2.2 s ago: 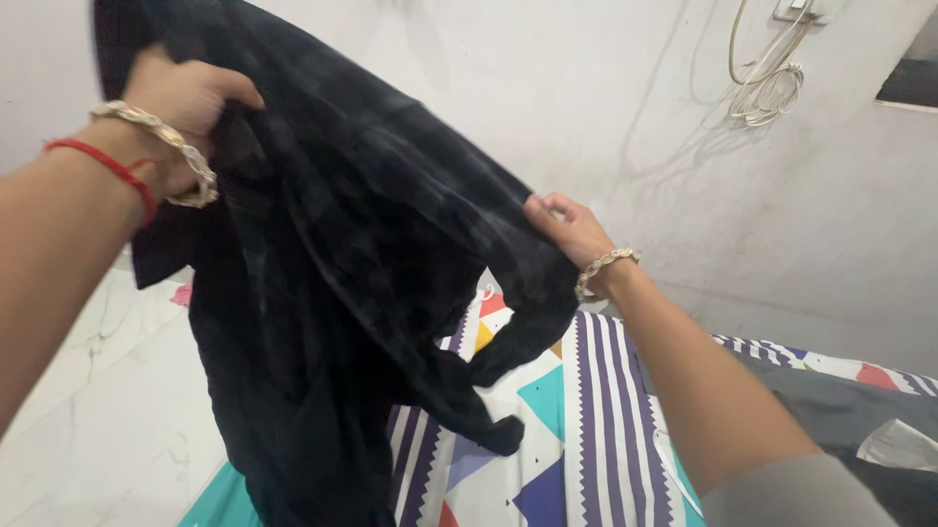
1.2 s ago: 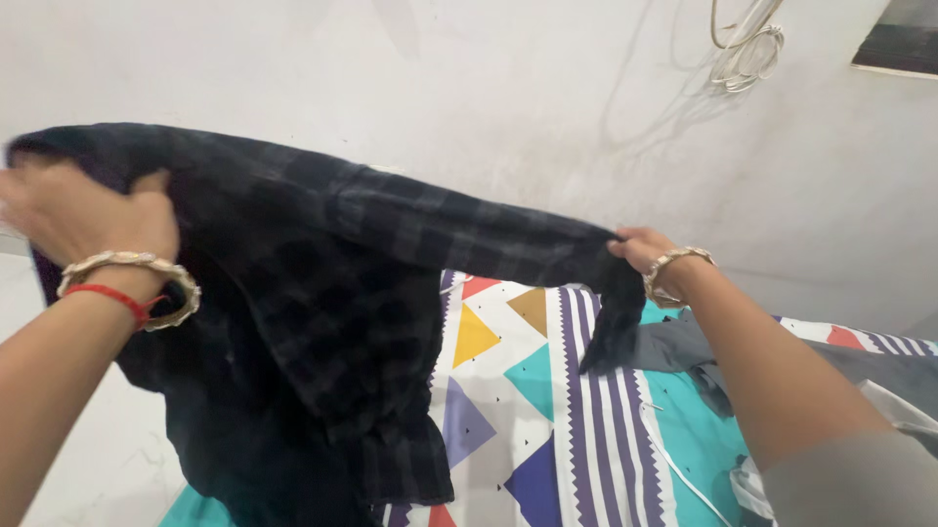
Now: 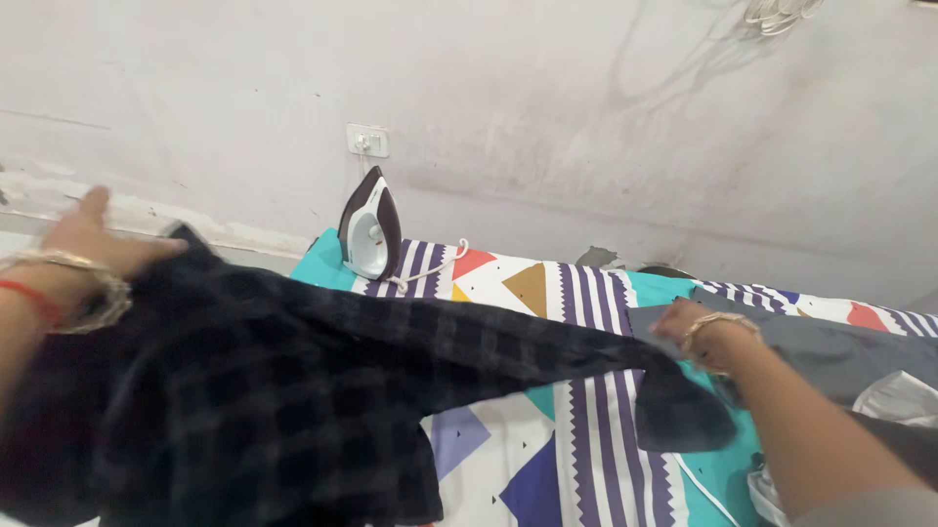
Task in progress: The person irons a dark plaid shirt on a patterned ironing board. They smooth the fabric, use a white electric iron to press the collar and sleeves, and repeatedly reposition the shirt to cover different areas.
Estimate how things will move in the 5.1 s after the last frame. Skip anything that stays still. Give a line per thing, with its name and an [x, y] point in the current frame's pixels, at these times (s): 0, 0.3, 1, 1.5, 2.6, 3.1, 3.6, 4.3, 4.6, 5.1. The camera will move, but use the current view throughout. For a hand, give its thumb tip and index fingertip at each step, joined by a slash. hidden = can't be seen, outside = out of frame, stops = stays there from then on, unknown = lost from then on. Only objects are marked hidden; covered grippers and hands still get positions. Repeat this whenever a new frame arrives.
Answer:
dark plaid shirt: [271, 395] [325, 403] [315, 402] [284, 413] [284, 391] [307, 374] [353, 359] [345, 376] stops
left hand: [181, 244]/[92, 191] [376, 354]/[340, 311] [379, 502]/[376, 497] [329, 518]/[312, 518] [349, 359]/[349, 327] [352, 342]/[347, 336] [460, 399]/[454, 376] [428, 426]/[446, 405] stops
right hand: [655, 331]/[667, 328] [630, 341]/[630, 310] [665, 342]/[656, 314] [624, 376]/[616, 351] [623, 418]/[631, 399] [594, 369]/[587, 343] [623, 305]/[621, 321] [619, 345]/[621, 354] [630, 325]/[634, 334] [647, 372]/[636, 342]

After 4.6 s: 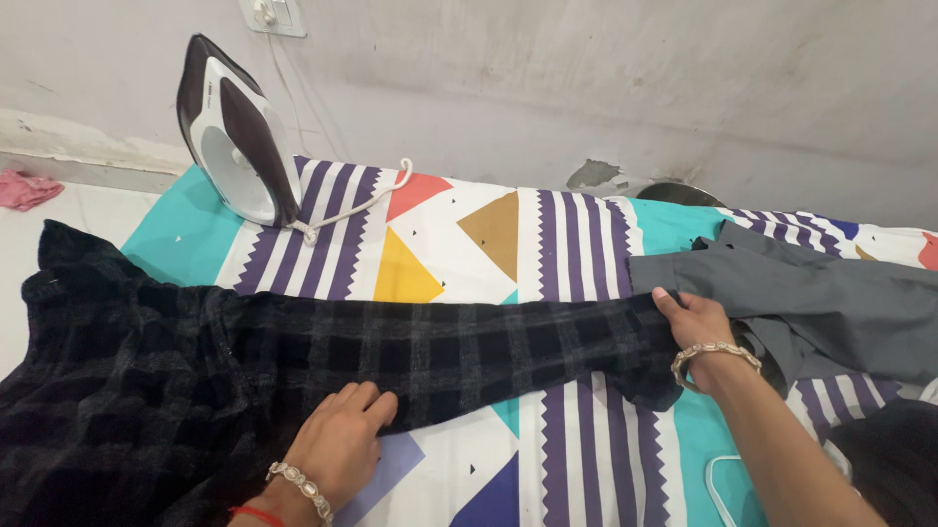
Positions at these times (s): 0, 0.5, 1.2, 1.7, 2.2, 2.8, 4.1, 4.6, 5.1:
dark plaid shirt: [234, 384] [231, 384] [243, 378] [251, 371] [255, 360] [277, 361] [269, 363] [262, 361] [242, 369]
grey garment: [806, 305] [806, 305] [806, 305] [806, 305] [806, 305] [820, 286] [758, 296] stops
left hand: [368, 441]/[387, 421] [370, 439]/[386, 421] [445, 397]/[438, 396] [535, 358]/[539, 341] [508, 358]/[505, 305] [560, 415]/[578, 360] [541, 409]/[537, 393] [487, 382]/[490, 328] [451, 366]/[437, 299]
right hand: [654, 290]/[657, 299] [676, 359]/[665, 317] [655, 325]/[670, 341] [644, 327]/[637, 313] [638, 298]/[653, 297] [746, 289]/[738, 275] [667, 301]/[671, 314] [653, 302]/[655, 291] [463, 363]/[477, 305]

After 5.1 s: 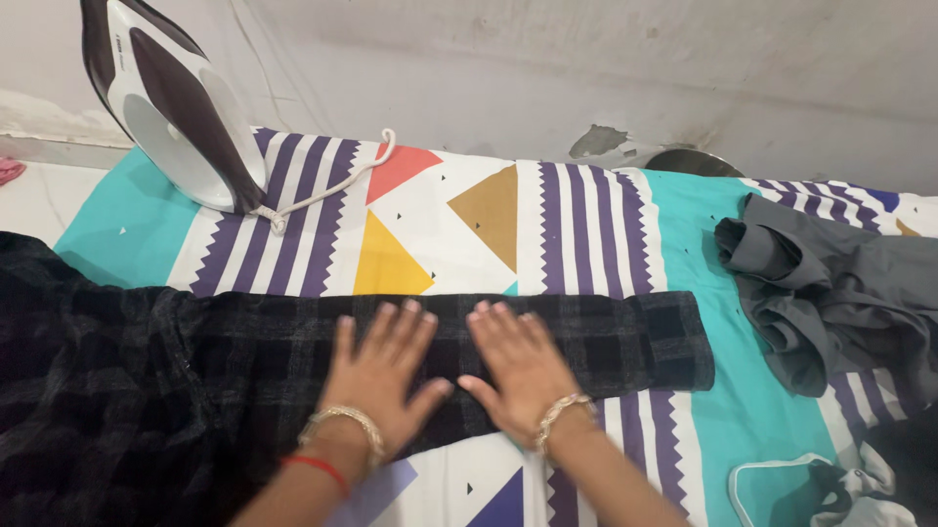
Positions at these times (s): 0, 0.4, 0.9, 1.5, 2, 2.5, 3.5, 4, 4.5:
dark plaid shirt: [213, 392] [205, 387] [192, 403] [195, 386] [193, 377] [205, 395] [194, 399] [171, 394] [181, 400]
white and maroon electric iron: [176, 105] [176, 105] [176, 105] [176, 105] [176, 105] [176, 105] [212, 109] [278, 266] [239, 373]
left hand: [450, 381]/[432, 307] [297, 332]/[283, 275] [191, 320]/[157, 291] [402, 394]/[394, 321] [317, 336]/[289, 275] [389, 367]/[353, 312] [294, 356]/[240, 294] [171, 332]/[133, 284] [176, 372]/[166, 323]
right hand: [463, 375]/[477, 309] [612, 327]/[624, 282] [634, 324]/[637, 306] [394, 373]/[381, 315] [571, 326]/[593, 269] [487, 348]/[512, 285] [247, 168]/[279, 153] [293, 222]/[331, 191] [244, 329]/[233, 274]

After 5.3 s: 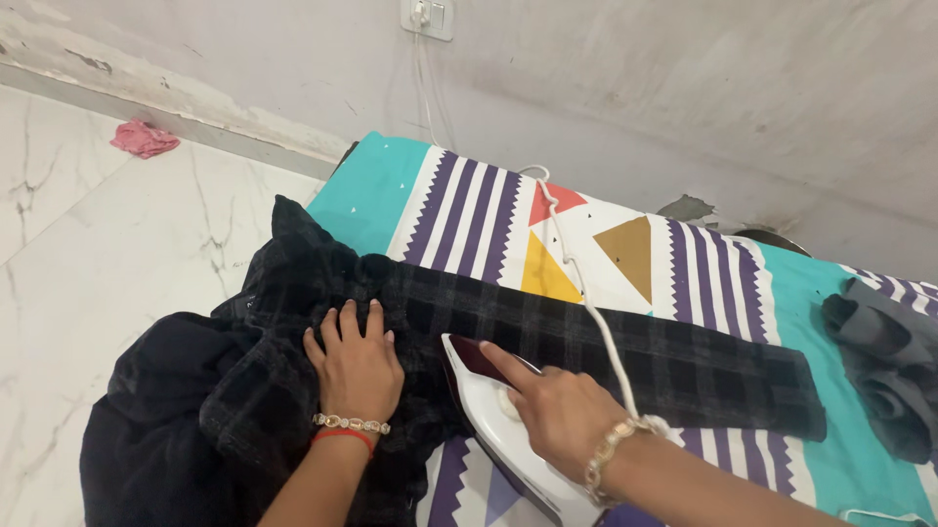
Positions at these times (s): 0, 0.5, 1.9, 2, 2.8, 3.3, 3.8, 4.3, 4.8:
dark plaid shirt: [352, 366] [350, 371] [341, 358] [338, 358] [350, 342] stops
white and maroon electric iron: [528, 432] [443, 291] [459, 324] [465, 333] [565, 391] [514, 307] [696, 460] [641, 340] [707, 399]
left hand: [388, 335]/[372, 302] [390, 335]/[374, 303] [386, 333]/[371, 301] [385, 334]/[372, 302] [401, 338]/[409, 293] [401, 340]/[410, 293] [414, 337]/[414, 295] [521, 347]/[507, 297] [523, 351]/[508, 299]
right hand: [513, 395]/[492, 335] [437, 248]/[427, 208] [451, 276]/[428, 228] [455, 283]/[432, 234] [536, 336]/[518, 290] [492, 259]/[476, 223] [649, 394]/[625, 337] [610, 289]/[596, 248] [669, 344]/[657, 299]

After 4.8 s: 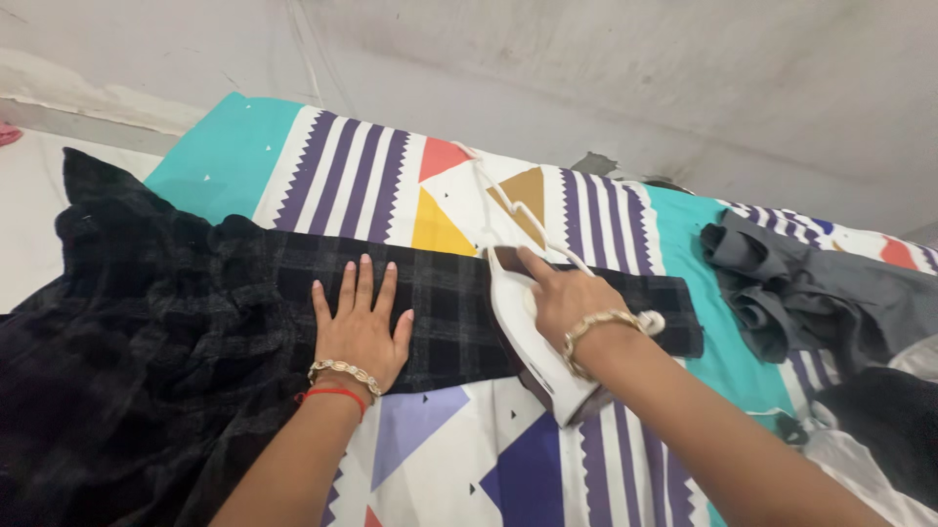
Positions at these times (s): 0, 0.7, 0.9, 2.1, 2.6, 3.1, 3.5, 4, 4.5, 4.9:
white and maroon electric iron: [550, 329] [565, 315] [566, 316] [627, 284] [685, 379] [668, 302] [685, 327] [710, 355] [691, 296] [681, 363]
right hand: [538, 288]/[527, 246] [548, 267]/[549, 228] [551, 253]/[557, 226] [610, 227]/[606, 202] [673, 323]/[670, 287] [664, 247]/[669, 227] [678, 270]/[681, 245] [704, 299]/[703, 269] [678, 241]/[681, 221] [658, 307]/[655, 276]

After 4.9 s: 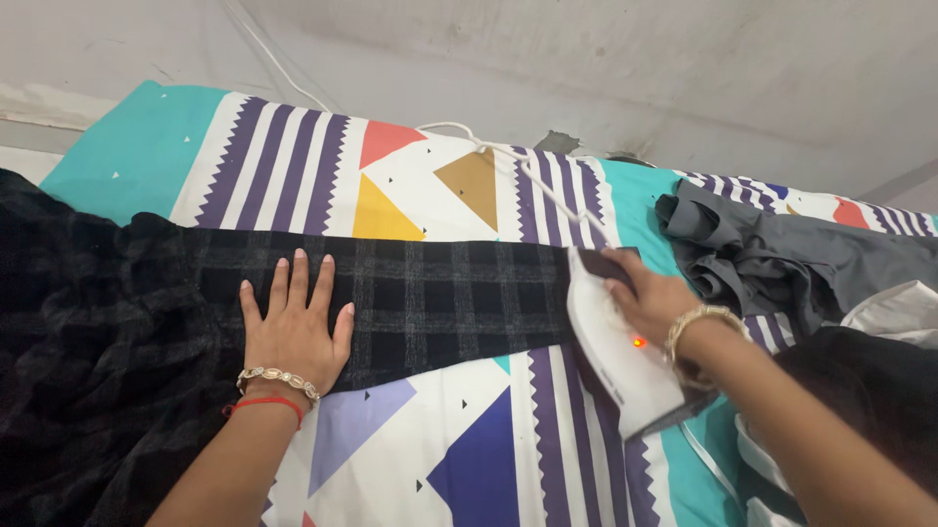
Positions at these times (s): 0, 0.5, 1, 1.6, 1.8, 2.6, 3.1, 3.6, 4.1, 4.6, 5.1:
white and maroon electric iron: [635, 341] [593, 291] [572, 276] [524, 321] [496, 271] [578, 332] [567, 263] [606, 313] [621, 288] [651, 298] [674, 338]
right hand: [610, 286]/[607, 255] [571, 232]/[573, 208] [548, 216]/[551, 192] [497, 266]/[499, 238] [469, 210]/[476, 186] [555, 276]/[556, 242] [552, 206]/[558, 180] [589, 256]/[592, 223] [610, 230]/[619, 209] [636, 244]/[640, 218] [659, 284]/[660, 256]

